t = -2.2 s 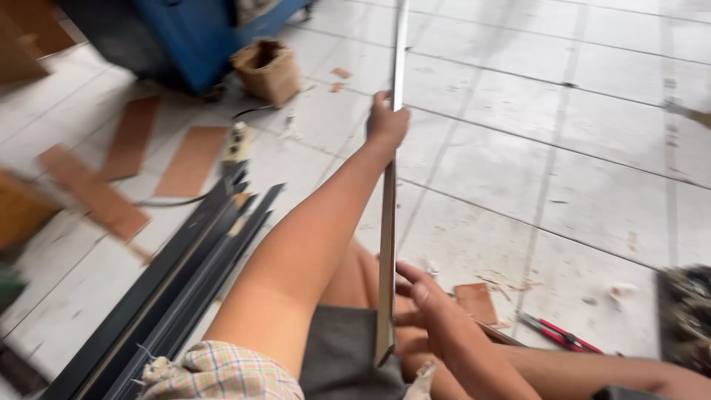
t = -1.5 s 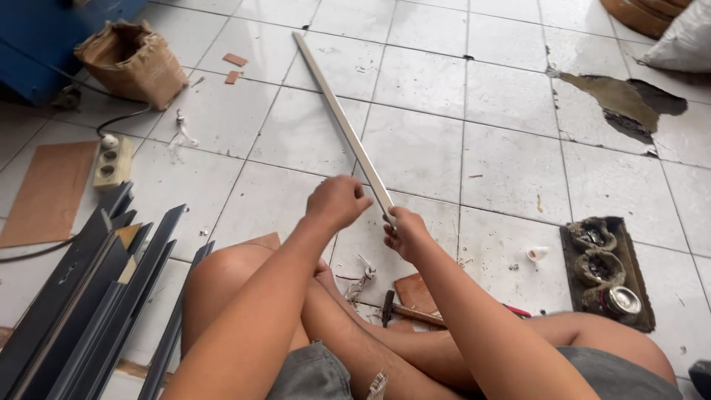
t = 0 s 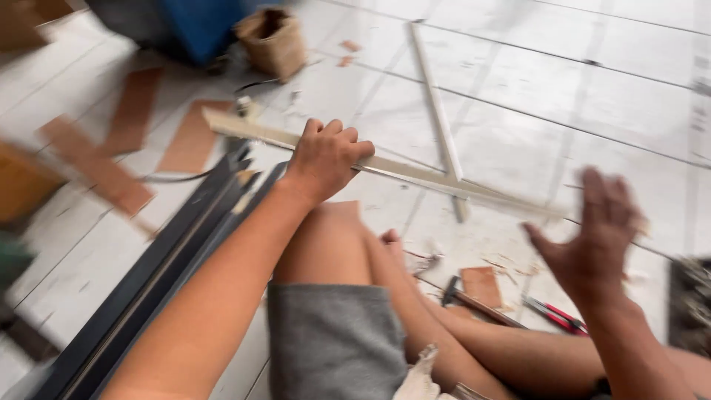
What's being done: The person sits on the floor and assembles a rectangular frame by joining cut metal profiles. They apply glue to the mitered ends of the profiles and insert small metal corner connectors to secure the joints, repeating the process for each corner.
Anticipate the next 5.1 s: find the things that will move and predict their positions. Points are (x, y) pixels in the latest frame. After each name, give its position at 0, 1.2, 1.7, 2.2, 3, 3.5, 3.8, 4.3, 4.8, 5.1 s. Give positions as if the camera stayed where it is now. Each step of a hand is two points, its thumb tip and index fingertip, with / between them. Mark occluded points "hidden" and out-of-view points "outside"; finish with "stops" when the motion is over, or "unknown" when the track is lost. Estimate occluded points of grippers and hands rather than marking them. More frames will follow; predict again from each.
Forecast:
beige mitered frame profile: (438, 117) (480, 91) (454, 116) (450, 117) (445, 117) (442, 118) stops
beige mitered frame profile: (394, 170) (635, 168) (635, 162) (627, 166) (618, 166) (614, 167) stops
left hand: (350, 154)/(357, 155) (478, 210)/(492, 195) (509, 228)/(510, 212) (509, 231)/(513, 216) (510, 231)/(517, 219) stops
right hand: (530, 227)/(581, 173) (574, 221)/(579, 219) (554, 222)/(548, 213) (547, 219)/(538, 214) (541, 220)/(530, 219) stops

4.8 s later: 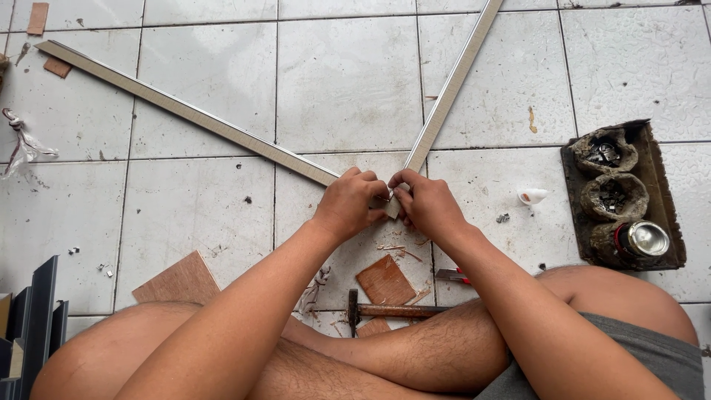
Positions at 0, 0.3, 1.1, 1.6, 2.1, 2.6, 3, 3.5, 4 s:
small white glue bottle: (532, 197) (532, 197) (532, 197) (532, 197) (535, 193) (500, 189) (410, 231) stops
left hand: (381, 213)/(382, 197) (382, 214)/(382, 199) (379, 215)/(391, 190) (378, 215)/(396, 207) (381, 212)/(400, 207) (383, 212)/(401, 207) (379, 214)/(394, 211) stops
right hand: (398, 193)/(394, 191) (399, 193)/(394, 191) (400, 202)/(401, 186) (420, 214)/(428, 180) (525, 210)/(549, 181) (494, 190)/(493, 190) (405, 244)/(409, 236) (400, 234)/(408, 227) (399, 235)/(408, 229)

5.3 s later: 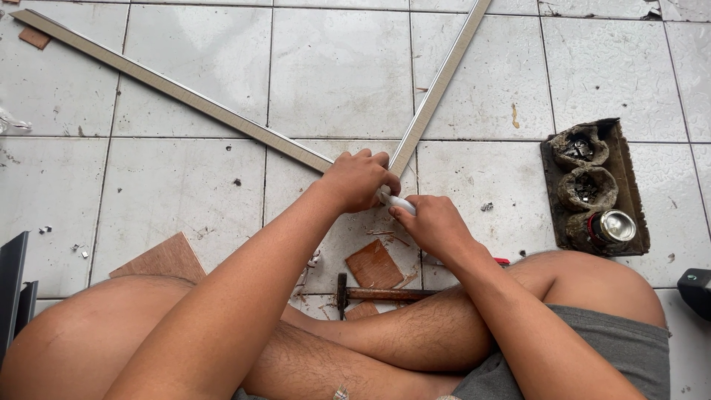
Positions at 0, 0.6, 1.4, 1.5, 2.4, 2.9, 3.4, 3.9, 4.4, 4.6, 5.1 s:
beige mitered frame profile: (439, 87) (439, 86) (440, 88) (440, 88) (440, 89) (440, 85) (440, 79) (447, 74) stops
small white glue bottle: (401, 204) (401, 204) (404, 212) (404, 212) (405, 211) (435, 194) (455, 169) (469, 166) (481, 168) stops
left hand: (374, 198)/(390, 192) (375, 197)/(391, 192) (375, 198)/(390, 194) (375, 198)/(390, 194) (375, 198)/(391, 194) (375, 196)/(391, 191) (380, 178)/(373, 137) (398, 195)/(377, 141) (382, 140)/(361, 167) (374, 140)/(359, 160) (381, 187)/(375, 166)
right hand: (395, 212)/(402, 215) (395, 212)/(402, 213) (396, 220)/(405, 220) (396, 219)/(406, 221) (398, 220)/(406, 220) (429, 202)/(430, 196) (450, 174)/(453, 171) (466, 171)/(470, 159) (472, 177)/(477, 163) (474, 179)/(479, 162) (471, 171)/(471, 184)

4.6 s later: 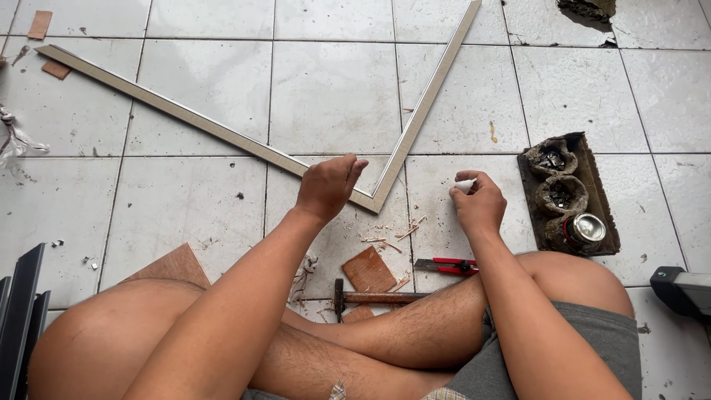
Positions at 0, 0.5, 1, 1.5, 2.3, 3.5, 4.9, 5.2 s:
beige mitered frame profile: (204, 126) (204, 124) (201, 129) (204, 152) (217, 132) (277, 59) (278, 73) (284, 71)
beige mitered frame profile: (429, 100) (427, 101) (427, 100) (449, 127) (515, 134) (515, 326) (471, 301) (466, 294)
small white glue bottle: (464, 187) (462, 187) (459, 193) (459, 193) (459, 193) (459, 193) (398, 206) (394, 204)
left hand: (362, 159)/(348, 178) (370, 203)/(364, 183) (367, 207)/(358, 187) (364, 198)/(356, 190) (320, 216)/(307, 198) (374, 212)/(363, 193) (358, 214)/(350, 193) (361, 213)/(355, 194)
right hand: (456, 196)/(460, 180) (450, 186)/(451, 198) (430, 193)/(413, 199) (415, 187)/(392, 196) (402, 230)/(395, 224) (382, 235)/(381, 211) (391, 220)/(384, 208) (386, 215)/(380, 205)

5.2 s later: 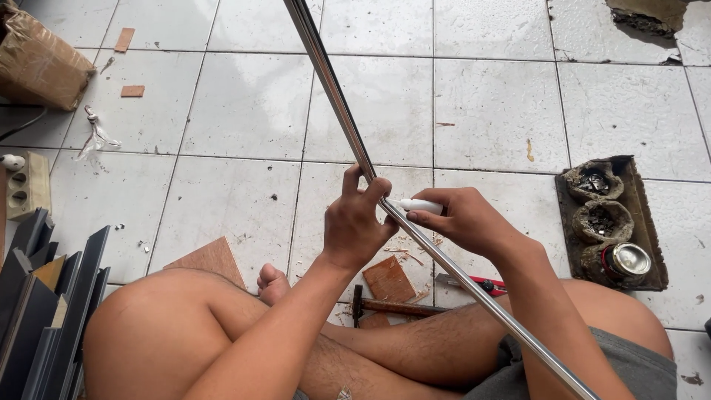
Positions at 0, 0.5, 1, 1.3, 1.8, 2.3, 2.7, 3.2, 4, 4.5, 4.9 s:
beige mitered frame profile: (327, 76) (329, 78) (329, 75) (327, 72) (327, 74) (328, 72) (328, 70) (328, 71) (321, 75) (334, 83) (371, 84)
beige mitered frame profile: (491, 304) (490, 305) (491, 305) (488, 302) (487, 303) (486, 302) (484, 301) (485, 305) (513, 330) (559, 346) (586, 288)
small white glue bottle: (422, 207) (422, 207) (422, 204) (421, 204) (420, 205) (420, 205) (419, 206) (450, 193) (475, 224) stops
left hand: (390, 215)/(384, 195) (389, 215)/(384, 195) (389, 214)/(384, 194) (389, 214)/(385, 194) (389, 214)/(383, 194) (388, 215)/(384, 195) (389, 215)/(383, 196) (386, 214)/(382, 194) (382, 218)/(374, 196) (379, 222)/(381, 190) (372, 216)/(390, 182)
right hand: (414, 217)/(409, 207) (414, 218)/(410, 208) (412, 215)/(409, 205) (412, 215)/(410, 205) (410, 215)/(409, 205) (411, 214)/(411, 209) (411, 216)/(412, 212) (438, 196)/(442, 193) (496, 219)/(510, 182) (418, 255)/(403, 230) (421, 243)/(415, 222)

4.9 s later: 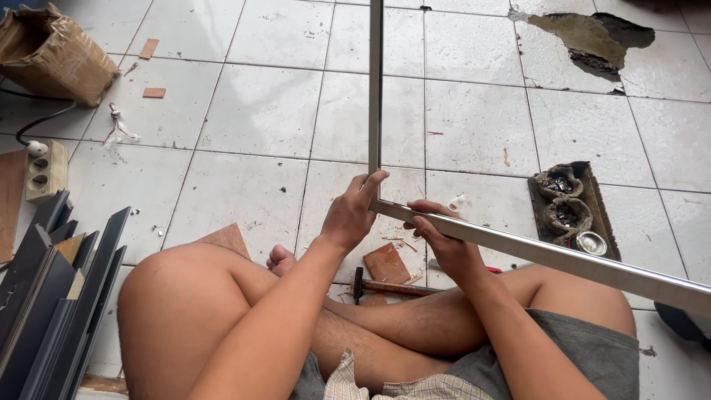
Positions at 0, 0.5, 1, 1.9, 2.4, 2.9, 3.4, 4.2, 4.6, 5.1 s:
beige mitered frame profile: (375, 89) (443, 73) (472, 82) (465, 94) (443, 92) (430, 98) stops
beige mitered frame profile: (544, 256) (575, 248) (605, 226) (624, 111) (495, 73) (233, 77) (232, 123) (241, 135) stops
small white glue bottle: (457, 202) hidden hidden hidden hidden (464, 205) (421, 212) (406, 216) stops
left hand: (368, 205)/(386, 173) (389, 207)/(381, 210) (407, 202)/(383, 231) (426, 229)/(418, 194) (407, 202)/(411, 191) (360, 174)/(356, 168) (353, 181)/(344, 179) stops
right hand: (413, 219)/(408, 203) (452, 202)/(449, 189) (467, 198)/(464, 189) (453, 193)/(450, 194) (407, 199)/(413, 183) (456, 208)/(462, 195) (408, 221)/(412, 215) (398, 224)/(401, 221) (396, 222)/(401, 220) (395, 219)/(401, 220)

